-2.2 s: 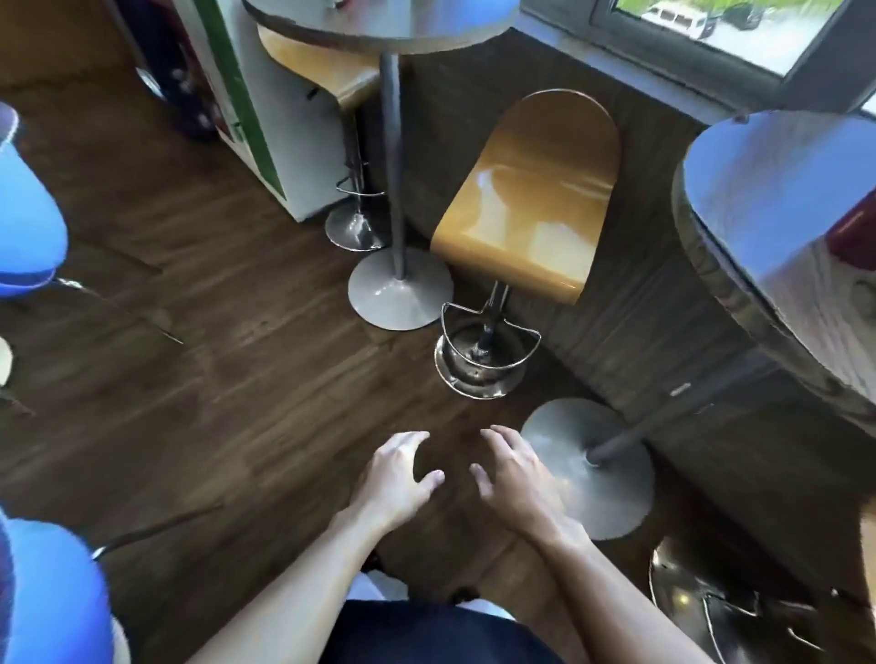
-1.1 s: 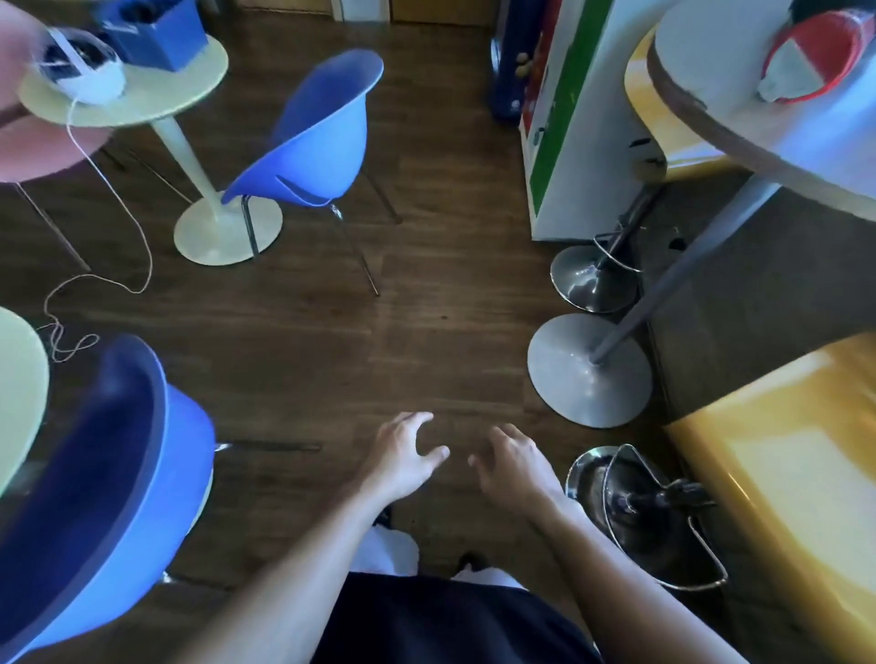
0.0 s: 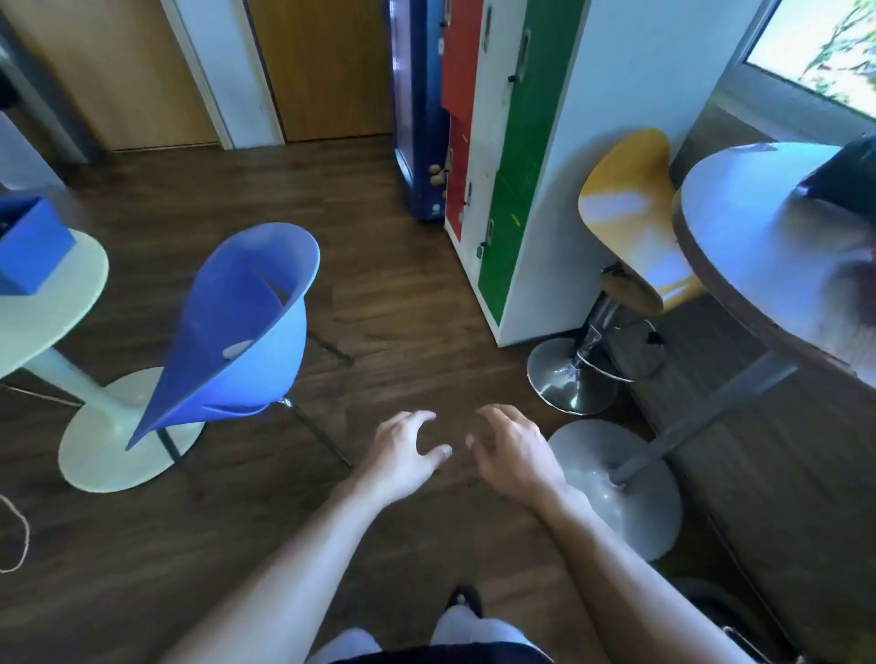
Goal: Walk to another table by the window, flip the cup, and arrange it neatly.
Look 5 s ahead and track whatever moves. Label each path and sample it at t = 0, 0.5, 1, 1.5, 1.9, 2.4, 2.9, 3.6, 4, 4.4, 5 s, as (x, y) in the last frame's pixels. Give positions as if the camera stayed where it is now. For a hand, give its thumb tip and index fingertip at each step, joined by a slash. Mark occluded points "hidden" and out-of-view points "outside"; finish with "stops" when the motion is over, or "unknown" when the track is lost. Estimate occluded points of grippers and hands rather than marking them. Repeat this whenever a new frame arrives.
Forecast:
dark green cup with yellow lid flap: (849, 178) (849, 178) (849, 178) (849, 178) (849, 178) outside outside outside outside outside outside
left hand: (452, 433)/(439, 400) (534, 237)/(539, 208) (675, 199)/(704, 165) (814, 207)/(851, 159) (854, 175)/outside (841, 162)/(870, 120) (824, 180)/outside outside outside outside outside
right hand: (472, 426)/(480, 400) (548, 231)/(568, 214) (767, 235)/(833, 216) outside outside outside outside outside outside outside outside

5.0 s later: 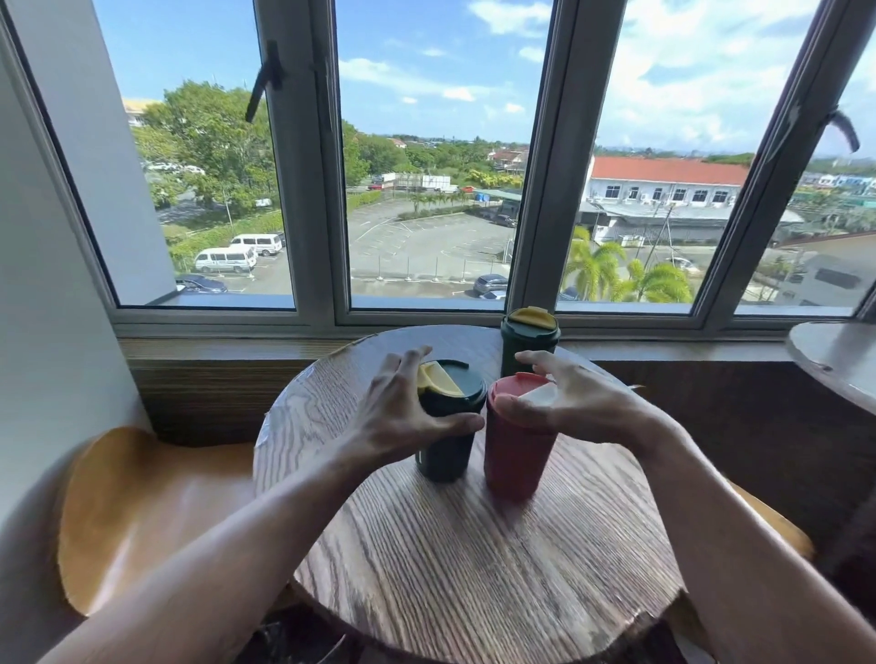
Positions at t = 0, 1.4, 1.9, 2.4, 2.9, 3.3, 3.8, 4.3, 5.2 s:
dark green cup with yellow lid flap: (528, 348) (496, 379) (497, 375) stops
left hand: (486, 421)/(433, 341) (469, 409)/(433, 351) (467, 410)/(433, 352) (470, 414)/(435, 353) stops
right hand: (502, 388)/(516, 347) (470, 362)/(474, 335) (507, 336)/(513, 319) (516, 421)/(525, 367) (536, 369)/(518, 364) (533, 370)/(534, 400) (509, 339)/(515, 321) (503, 350)/(486, 330) (519, 442)/(526, 367)

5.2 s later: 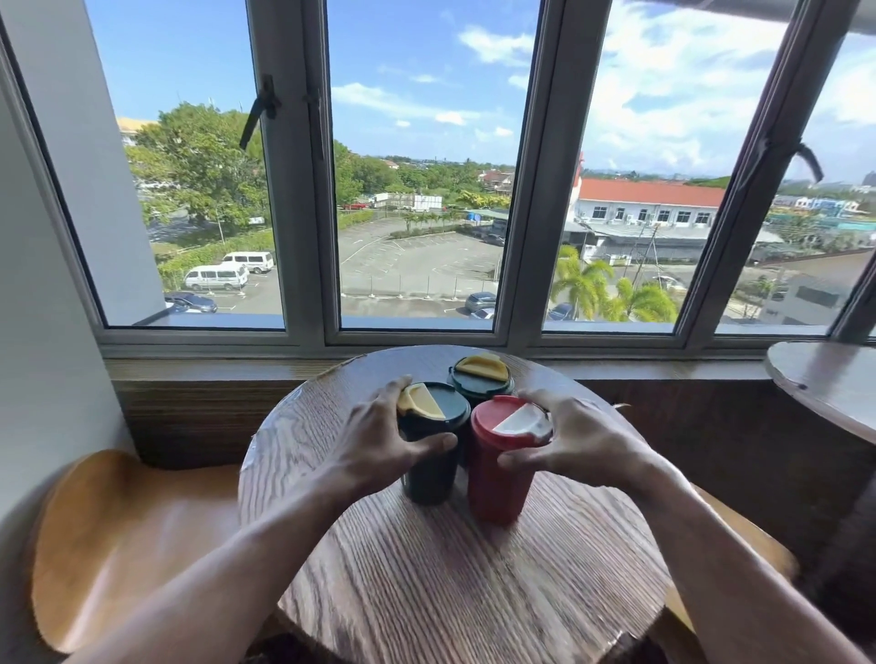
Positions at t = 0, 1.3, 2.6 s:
left hand: (456, 440)/(411, 370) (446, 424)/(418, 363) (441, 429)/(416, 364)
right hand: (501, 463)/(508, 389) (488, 441)/(508, 385) (476, 435)/(493, 393)

